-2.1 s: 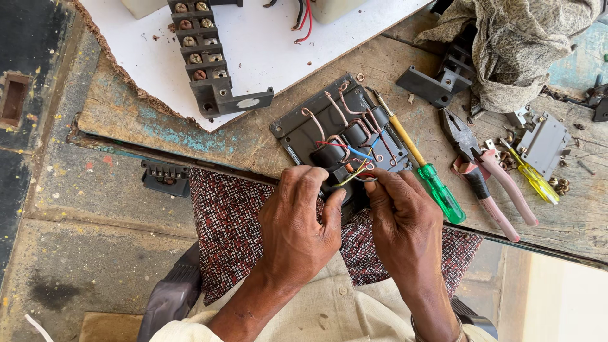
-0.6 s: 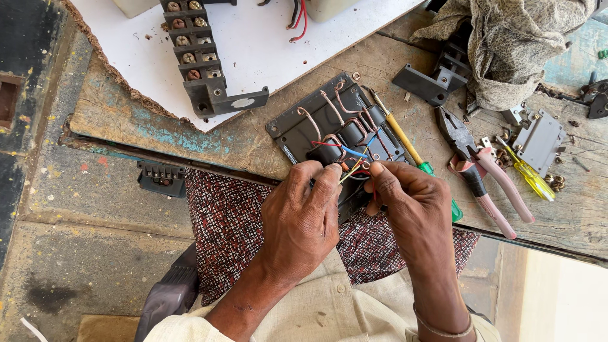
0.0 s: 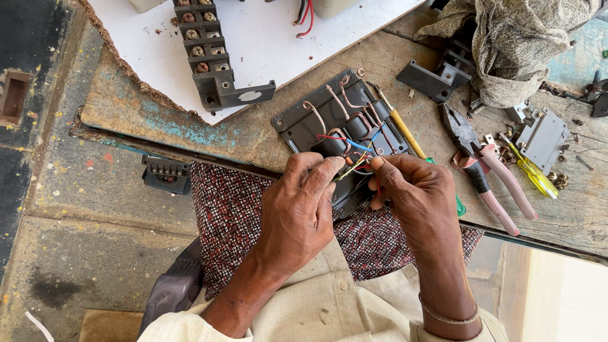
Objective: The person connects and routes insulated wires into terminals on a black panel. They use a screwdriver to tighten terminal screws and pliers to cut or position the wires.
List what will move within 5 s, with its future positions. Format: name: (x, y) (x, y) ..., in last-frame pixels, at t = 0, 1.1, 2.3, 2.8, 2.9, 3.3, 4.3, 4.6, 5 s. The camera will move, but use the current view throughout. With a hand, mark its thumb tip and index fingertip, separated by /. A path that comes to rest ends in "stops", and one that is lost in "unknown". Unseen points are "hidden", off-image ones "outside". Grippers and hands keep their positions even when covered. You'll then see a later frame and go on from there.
small green circuit board: (350, 167) (352, 165) (357, 170) (356, 172) (358, 172) (367, 172) (356, 172) (350, 170) (349, 168)
left hand: (334, 185)/(341, 157) (339, 199)/(344, 161) (327, 190)/(322, 163) (336, 186)/(329, 164) (339, 189)/(332, 167) (332, 192)/(317, 159) (338, 188)/(329, 167) stops
right hand: (377, 163)/(368, 168) (384, 165)/(364, 181) (394, 167)/(376, 180) (385, 169)/(368, 181) (385, 170)/(368, 180) (389, 171)/(374, 183) (387, 171)/(370, 181) (383, 171)/(366, 182) (381, 171)/(364, 181)

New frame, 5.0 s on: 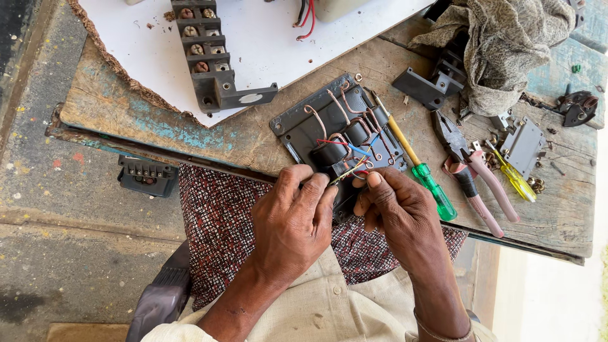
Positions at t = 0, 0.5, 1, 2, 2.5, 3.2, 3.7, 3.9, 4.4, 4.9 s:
small green circuit board: (345, 173) (345, 171) (346, 172) (359, 182) (368, 188) (368, 190) (360, 186) (356, 183) (344, 177) (345, 178)
left hand: (335, 191)/(326, 176) (333, 189)/(328, 180) (334, 187)/(328, 180) (351, 195)/(347, 185) (358, 203)/(355, 196) (358, 203)/(357, 187) (339, 212)/(361, 158) (339, 208)/(355, 158) (335, 193)/(341, 156) (342, 194)/(338, 162)
right hand: (375, 176)/(357, 186) (373, 175)/(355, 187) (371, 176)/(354, 187) (390, 183)/(368, 194) (400, 181)/(395, 158) (386, 184)/(379, 167) (368, 187)/(368, 169) (366, 187)/(367, 170) (351, 187)/(358, 175) (351, 187)/(360, 174)

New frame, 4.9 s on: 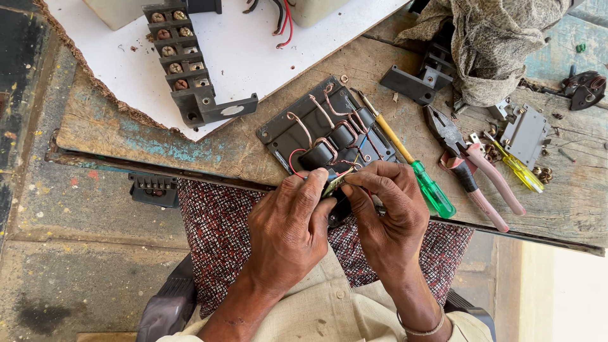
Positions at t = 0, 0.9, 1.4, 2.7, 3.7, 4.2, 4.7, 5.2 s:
small green circuit board: (335, 182) (341, 188) (341, 190) (344, 186) (344, 189) (346, 187) stops
left hand: (334, 198)/(325, 167) (309, 202)/(294, 170) (339, 206)/(320, 178) (339, 199)/(327, 175) (339, 201)/(328, 177) (341, 199)/(330, 177) (344, 201)/(332, 175) (345, 199)/(334, 173)
right hand: (343, 191)/(350, 177) (348, 187)/(360, 181) (349, 189)/(358, 183) (347, 196)/(359, 186) (365, 117)/(362, 113) (367, 117)/(363, 110) (367, 127)/(367, 117) (366, 129)/(365, 118)

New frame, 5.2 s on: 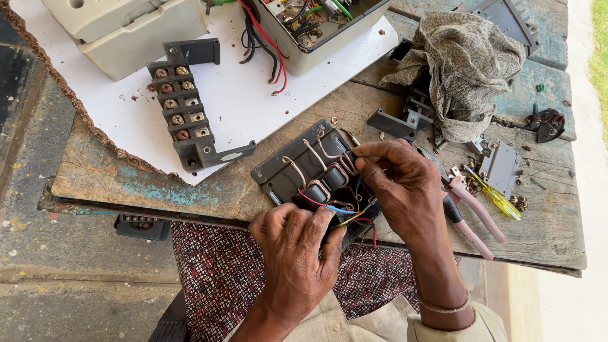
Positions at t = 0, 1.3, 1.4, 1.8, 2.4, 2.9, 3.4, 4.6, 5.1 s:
right hand: (359, 166)/(358, 155) (367, 168)/(360, 157) (367, 166)/(359, 152) (365, 165)/(353, 150) (362, 172)/(351, 149) (367, 169)/(355, 151) (364, 173)/(364, 165) (369, 182)/(368, 159) (375, 197)/(367, 172)

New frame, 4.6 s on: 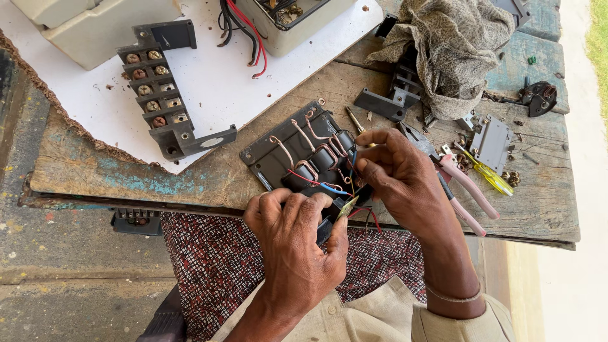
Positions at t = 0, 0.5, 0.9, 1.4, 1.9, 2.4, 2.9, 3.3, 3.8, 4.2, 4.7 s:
right hand: (360, 165)/(358, 142) (366, 180)/(358, 156) (361, 185)/(355, 164) (352, 184)/(347, 169) (365, 188)/(357, 184) (360, 190)/(358, 186) (361, 182)/(358, 184) (365, 179)/(357, 182) (365, 184)/(357, 182) (360, 182)/(357, 181) (362, 183)/(356, 161)

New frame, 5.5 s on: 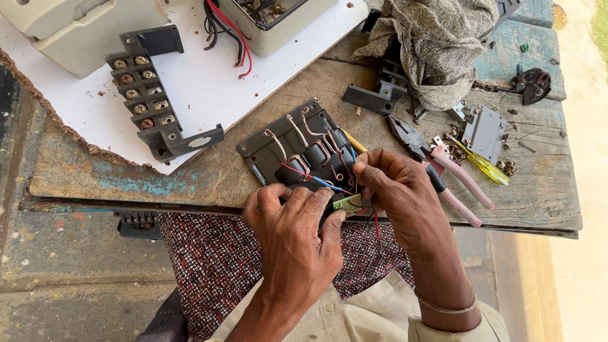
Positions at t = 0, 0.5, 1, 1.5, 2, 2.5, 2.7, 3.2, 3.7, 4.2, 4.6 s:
black panel with coils and wires: (306, 161) (302, 166) (301, 169) (302, 172) (301, 173) (304, 175) stops
small green circuit board: (347, 204) (317, 206) (308, 206) (306, 206) (308, 206) (306, 210) (308, 210) (312, 205) (309, 208) (322, 206) (312, 208)
left hand: (343, 217)/(329, 193) (312, 217)/(301, 197) (304, 213)/(292, 195) (300, 213)/(287, 195) (300, 214)/(289, 196) (298, 227)/(283, 198) (297, 234)/(280, 208) (302, 239)/(288, 215) (305, 244)/(291, 216) (306, 245)/(288, 235) (310, 249)/(291, 222)
right hand: (359, 164)/(354, 171) (331, 175)/(332, 169) (321, 219)/(319, 187) (316, 208)/(312, 191) (317, 215)/(326, 191) (313, 210)/(319, 194) (317, 209)/(323, 195) (322, 204)/(328, 191) (320, 208)/(326, 194) (330, 206)/(342, 194) (322, 208)/(330, 194)

